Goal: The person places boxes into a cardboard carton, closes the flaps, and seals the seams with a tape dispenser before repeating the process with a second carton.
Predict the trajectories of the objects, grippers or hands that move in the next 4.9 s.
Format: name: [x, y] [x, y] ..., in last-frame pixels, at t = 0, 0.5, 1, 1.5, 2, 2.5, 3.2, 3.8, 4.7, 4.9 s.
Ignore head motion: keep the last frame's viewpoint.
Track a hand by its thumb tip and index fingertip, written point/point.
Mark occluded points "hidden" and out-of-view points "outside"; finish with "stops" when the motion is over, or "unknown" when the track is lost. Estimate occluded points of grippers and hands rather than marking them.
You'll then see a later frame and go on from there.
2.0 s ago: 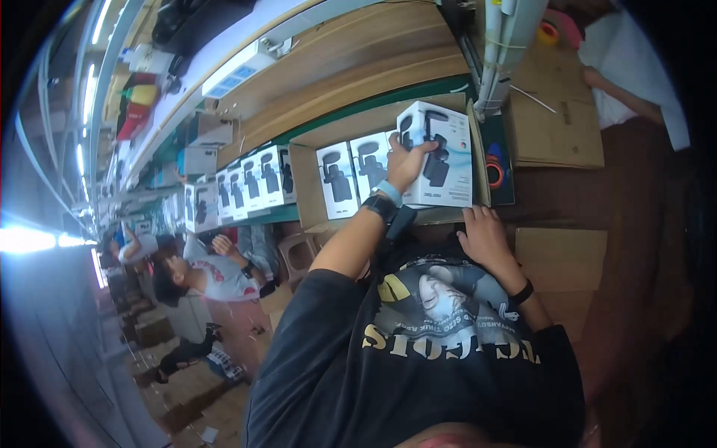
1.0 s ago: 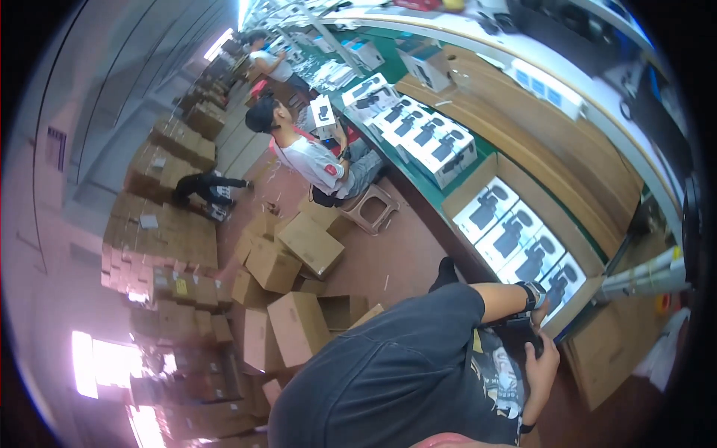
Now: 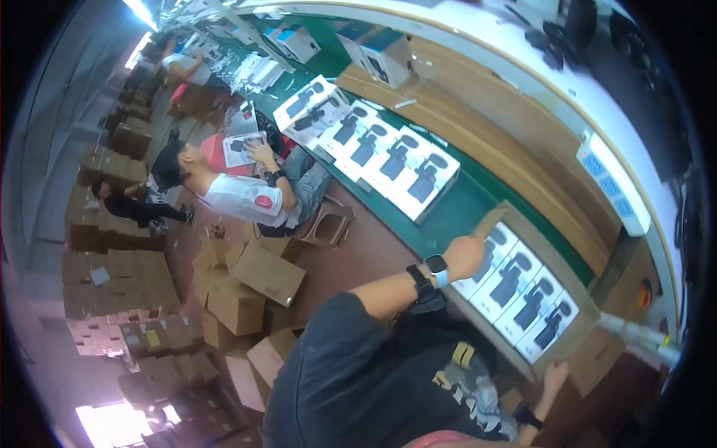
brown cardboard carton: [521, 293] [515, 284] [497, 281] [495, 290] [503, 289] [515, 290] stops
orange and blue tape dispenser: [541, 339] [541, 339] [541, 339] [535, 351] [547, 304] [523, 303] [501, 269] [499, 267] [554, 343] [560, 347]
left hand: [484, 258]/[477, 253] [471, 291]/[481, 271] [474, 264]/[486, 230] [490, 237]/[477, 209] [492, 238]/[475, 212] [520, 284]/[520, 293] [461, 236]/[459, 242] [464, 269]/[486, 230] [539, 347]/[552, 338] [529, 348]/[539, 338]
right hand: [554, 355]/[556, 359] [542, 305]/[553, 297] [522, 309]/[530, 300] [534, 355]/[541, 357] [545, 318]/[559, 301] [524, 310]/[535, 294] [506, 286]/[514, 266] [497, 284]/[504, 259] [544, 351]/[551, 344] [555, 351]/[562, 345]

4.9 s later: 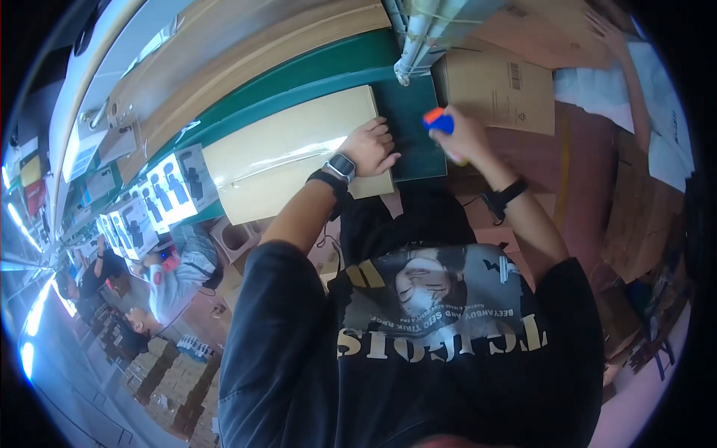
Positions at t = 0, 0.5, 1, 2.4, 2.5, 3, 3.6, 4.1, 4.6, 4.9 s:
brown cardboard carton: [297, 155] [297, 155] [301, 149] [326, 186] [330, 186] [350, 186] [352, 182] [339, 184] [300, 169] [244, 45]
orange and blue tape dispenser: [438, 122] [390, 93] [397, 201] [424, 185] [416, 124] [409, 103] [448, 204] [441, 197] [388, 108] outside
left hand: [390, 164]/[394, 143] [387, 192]/[386, 157] [394, 189]/[400, 169] [377, 157]/[344, 126] unknown
right hand: [430, 133]/[437, 119] [375, 82]/[386, 76] [391, 214]/[403, 201] [436, 183]/[435, 147] [431, 121]/[424, 93] [409, 102]/[399, 86] [445, 214]/[449, 198] [448, 198]/[452, 172] [406, 112]/[405, 90] outside

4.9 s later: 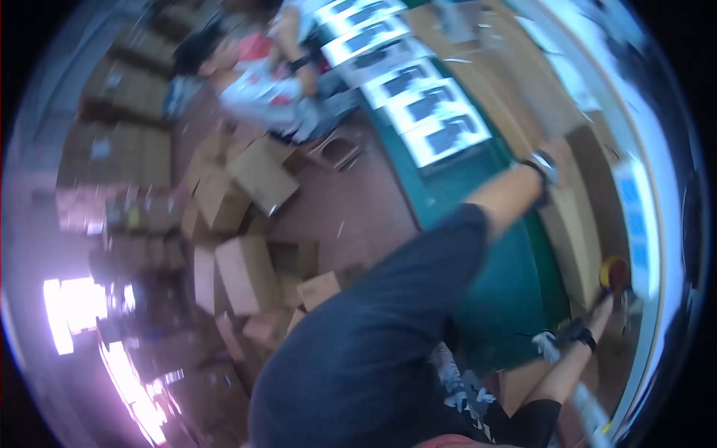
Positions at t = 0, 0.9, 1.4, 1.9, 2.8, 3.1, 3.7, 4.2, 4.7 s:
brown cardboard carton: [583, 218] hidden hidden [587, 199] stops
orange and blue tape dispenser: [614, 277] [489, 287] [454, 276] [516, 317] hidden hidden hidden hidden hidden
brown cardboard carton: [330, 289] [324, 290] [339, 295] [324, 259] [520, 271] [527, 275] [498, 296] [490, 281] [494, 280]
white microphone box: [367, 47] [367, 47] [367, 47] [367, 47] [367, 47] [367, 47] [403, 75] [503, 206] [485, 210]
left hand: [561, 186]/[557, 162] [304, 286]/[303, 295] [336, 315]/[345, 321] [299, 279]/[302, 279] [494, 402]/[518, 383] [385, 136]/[377, 109] [396, 85]/[396, 45] [497, 194]/[497, 162] [478, 231]/[499, 190]
right hand: [612, 268]/[612, 260] [504, 294]/[504, 296] [472, 284]/[476, 281] [513, 321]/[526, 322] [523, 349]/[521, 340] [536, 379]/[533, 362] [499, 388]/[525, 380] [502, 367]/[525, 364] [505, 365]/[527, 365]

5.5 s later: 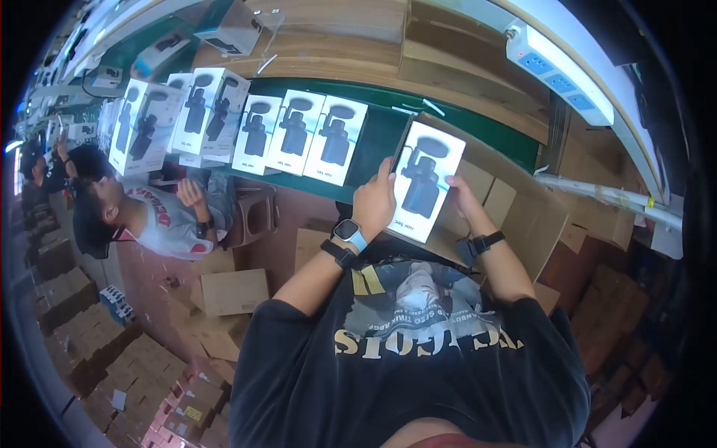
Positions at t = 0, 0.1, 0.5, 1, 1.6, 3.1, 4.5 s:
brown cardboard carton: [487, 202] [483, 197] [469, 198] stops
white microphone box: [426, 183] [429, 179] [418, 175] stops
white microphone box: [146, 127] [146, 127] [146, 127] [140, 106] [466, 186] [466, 196] [449, 192]
white microphone box: hidden hidden hidden hidden hidden [148, 119] [476, 195]
left hand: [395, 176]/[386, 154] [392, 177]/[387, 158] [326, 155]/[320, 155] [151, 126]/[120, 110] [460, 172]/[450, 163] [157, 139]/[133, 123] [477, 215]/[457, 177]
right hand: [445, 176]/[442, 151] [448, 175]/[441, 157] [431, 153]/[428, 156] [464, 210]/[475, 199] [492, 169]/[475, 154] [481, 192]/[489, 183] [480, 223]/[473, 206]

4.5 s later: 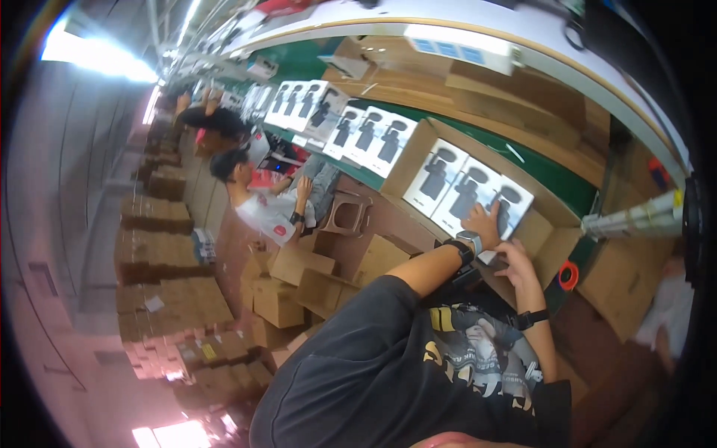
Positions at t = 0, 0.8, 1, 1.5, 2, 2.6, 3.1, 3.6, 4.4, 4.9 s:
white microphone box: [502, 215] [516, 237] [498, 216] stops
white microphone box: [319, 110] [332, 105] [314, 106] [379, 149] [518, 226] [524, 236] [532, 238] [528, 255] hidden hidden
left hand: [503, 239]/[490, 196] [332, 106]/[306, 98] [324, 120]/[305, 100] [346, 160]/[358, 140] [520, 204]/[521, 212] [527, 254]/[520, 205] [518, 279]/[525, 240] [417, 161]/[406, 156] [438, 208]/[441, 182] [467, 219]/[467, 183]
right hand: [499, 241]/[505, 233] [526, 254]/[532, 256] [509, 230]/[511, 233] [513, 267]/[529, 255] [508, 294]/[508, 298] [503, 298]/[506, 302] [508, 300]/[511, 301] [545, 285]/[550, 282] [525, 212]/[540, 208] [524, 225]/[532, 215]

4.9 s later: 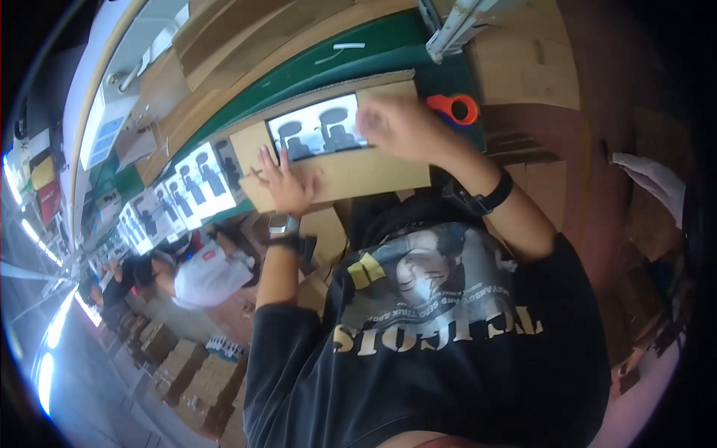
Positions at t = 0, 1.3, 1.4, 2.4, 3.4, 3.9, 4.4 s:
orange and blue tape dispenser: [454, 110] [337, 150] [337, 155] [337, 158] [280, 173] [342, 164] [485, 134]
brown cardboard carton: [330, 143] [354, 141] stops
left hand: [319, 169]/[283, 147] [280, 146]/[256, 154] [281, 144]/[256, 151] [319, 152]/[334, 157] [283, 171]/[274, 154] [293, 182]/[276, 144] [415, 156]/[410, 116]
right hand: [359, 133]/[360, 111] [344, 145]/[358, 139] [342, 148]/[357, 140] [337, 158]/[357, 146] [286, 175]/[282, 151] [367, 169]/[340, 162] [493, 150]/[484, 133]

